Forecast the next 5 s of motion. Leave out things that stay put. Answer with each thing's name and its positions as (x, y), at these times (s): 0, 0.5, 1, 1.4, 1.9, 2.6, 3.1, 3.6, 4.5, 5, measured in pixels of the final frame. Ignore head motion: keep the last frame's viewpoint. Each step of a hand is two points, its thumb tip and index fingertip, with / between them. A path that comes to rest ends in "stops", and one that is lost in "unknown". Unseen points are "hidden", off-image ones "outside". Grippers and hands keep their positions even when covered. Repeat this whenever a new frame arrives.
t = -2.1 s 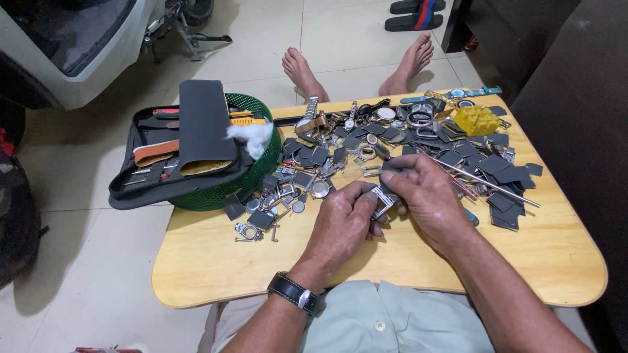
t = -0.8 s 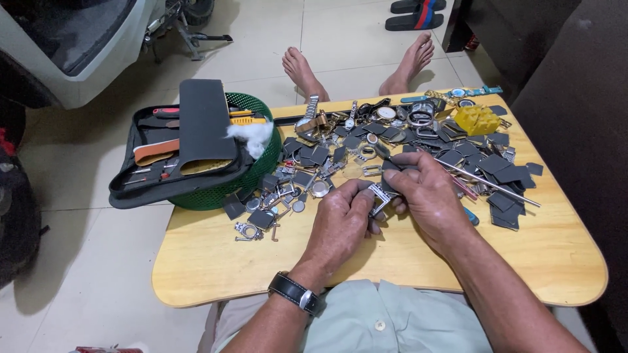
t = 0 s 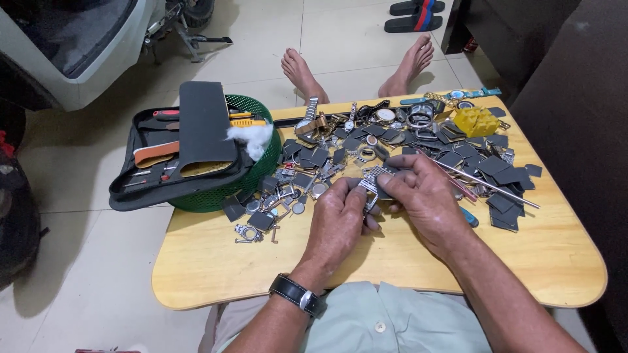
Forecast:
silver metal link watch: (371, 188) (376, 192) (381, 201) (381, 201) (378, 197) (383, 202) (377, 196) (375, 190) (376, 198) (372, 190)
left hand: (359, 191)/(372, 191) (362, 193)/(376, 194) (366, 197)/(380, 198) (366, 198)/(381, 200) (363, 193)/(377, 196) (367, 199)/(381, 203) (363, 194)/(375, 198) (362, 192)/(374, 196) (363, 190)/(378, 191) (357, 188)/(371, 192)
right hand: (380, 177)/(389, 162) (390, 169)/(398, 158) (377, 172)/(388, 162) (379, 174)/(386, 163) (375, 181)/(384, 164) (377, 176)/(390, 164) (378, 182)/(384, 163) (380, 181)/(386, 163) (380, 174)/(390, 160) (373, 180)/(382, 158)

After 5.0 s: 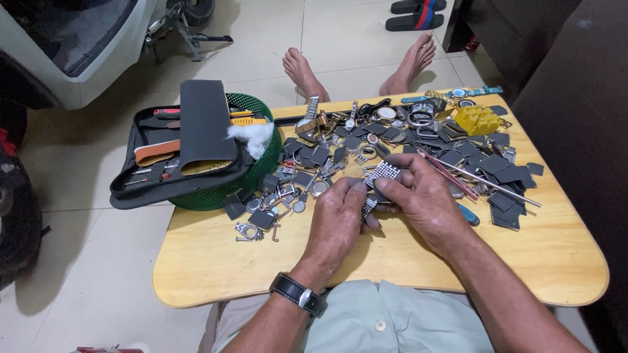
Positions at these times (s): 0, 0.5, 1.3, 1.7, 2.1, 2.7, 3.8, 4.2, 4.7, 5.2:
silver metal link watch: (374, 189) (378, 192) (375, 195) (380, 194) (381, 193) (377, 192) (378, 195) (379, 191) (374, 195) (381, 203)
small dark gray sandpaper piece: (382, 195) (380, 190) (383, 183) (389, 176) (392, 174) (393, 189) (391, 186) (395, 176) (388, 192) (379, 191)
left hand: (359, 186)/(373, 191) (366, 192)/(379, 188) (362, 189)/(376, 184) (370, 191)/(381, 188) (370, 196)/(380, 190) (365, 193)/(375, 185) (368, 194)/(377, 183) (365, 192)/(375, 182) (363, 193)/(377, 186) (366, 198)/(380, 196)
right hand: (374, 179)/(384, 157) (376, 178)/(387, 157) (383, 172)/(395, 154) (392, 167)/(400, 155) (397, 165)/(399, 156) (391, 176)/(396, 159) (389, 175)/(394, 160) (398, 167)/(403, 157) (379, 180)/(390, 161) (376, 181)/(385, 166)

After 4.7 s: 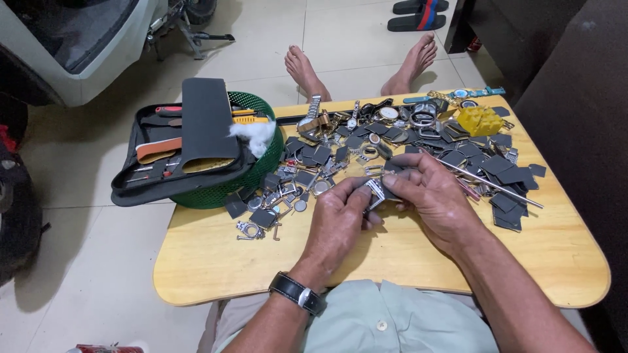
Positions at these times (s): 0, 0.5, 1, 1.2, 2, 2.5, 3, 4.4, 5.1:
small dark gray sandpaper piece: (390, 190) (380, 189) (382, 189) (381, 196) (381, 189) (383, 189) (387, 178) stops

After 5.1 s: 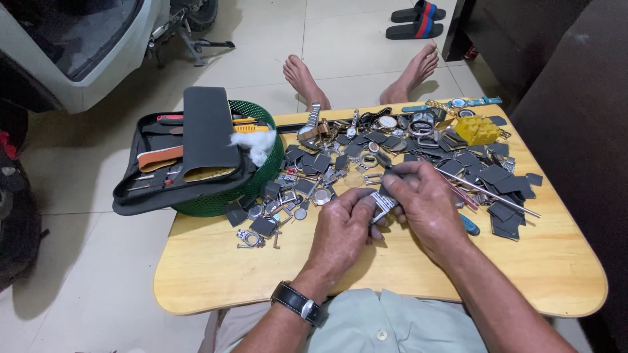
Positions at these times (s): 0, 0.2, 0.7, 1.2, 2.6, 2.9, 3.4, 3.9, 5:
silver metal link watch: (384, 204) (385, 206) (375, 201) (376, 202) (375, 200) (377, 200) (374, 195) (384, 207) (380, 209)
small dark gray sandpaper piece: (388, 183) (386, 185) (382, 193) (385, 185) (382, 187) (382, 192) (382, 196) (382, 189) (376, 200)
right hand: (387, 180)/(394, 168) (389, 180)/(394, 170) (381, 184)/(389, 170) (387, 180)/(393, 168) (386, 178)/(393, 168) (382, 182)/(391, 169) (381, 186)/(389, 169) (384, 180)/(393, 172) (372, 188)/(384, 173)

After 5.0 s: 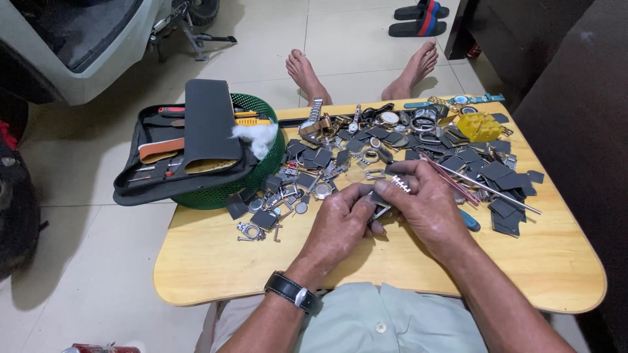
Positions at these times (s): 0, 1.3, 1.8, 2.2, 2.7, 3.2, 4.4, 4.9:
small dark gray sandpaper piece: (379, 196) (385, 192) (384, 193) (385, 184) (385, 193) (382, 191) (391, 178) (390, 174)
right hand: (374, 184)/(387, 169) (384, 182)/(393, 166) (385, 181)/(393, 166) (387, 176)/(397, 167) (384, 184)/(393, 168) (384, 183)/(396, 166) (387, 179)/(394, 167) (394, 180)/(399, 165)

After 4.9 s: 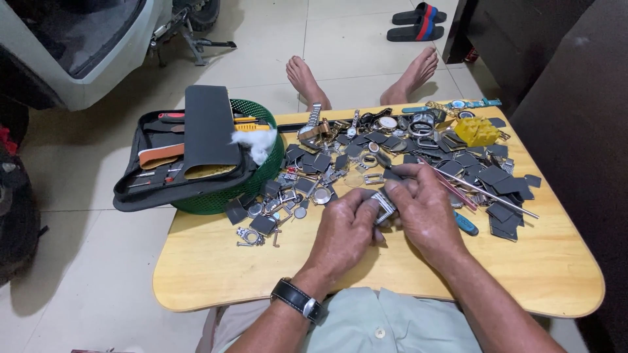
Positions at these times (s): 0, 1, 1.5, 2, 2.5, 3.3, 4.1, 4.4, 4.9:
silver metal link watch: (384, 206) (379, 202) (383, 202) (382, 207) (382, 206) (376, 195) (379, 205) (380, 204) (387, 209)
small dark gray sandpaper piece: (389, 179) (383, 199) (390, 187) (387, 192) (389, 181) (384, 199) (380, 196) (383, 189) (387, 183)
left hand: (372, 203)/(385, 203) (368, 200)/(381, 197) (371, 200)/(384, 200) (371, 203)/(384, 202) (369, 204)/(383, 205) (361, 197)/(373, 196) (368, 200)/(381, 199) (369, 200)/(381, 200) (377, 207)/(391, 205)
right hand: (392, 185)/(397, 171) (386, 192)/(394, 173) (395, 181)/(402, 170) (384, 187)/(392, 172) (387, 185)/(394, 170) (385, 186)/(393, 168) (379, 185)/(388, 173) (384, 184)/(391, 172) (390, 179)/(396, 171)

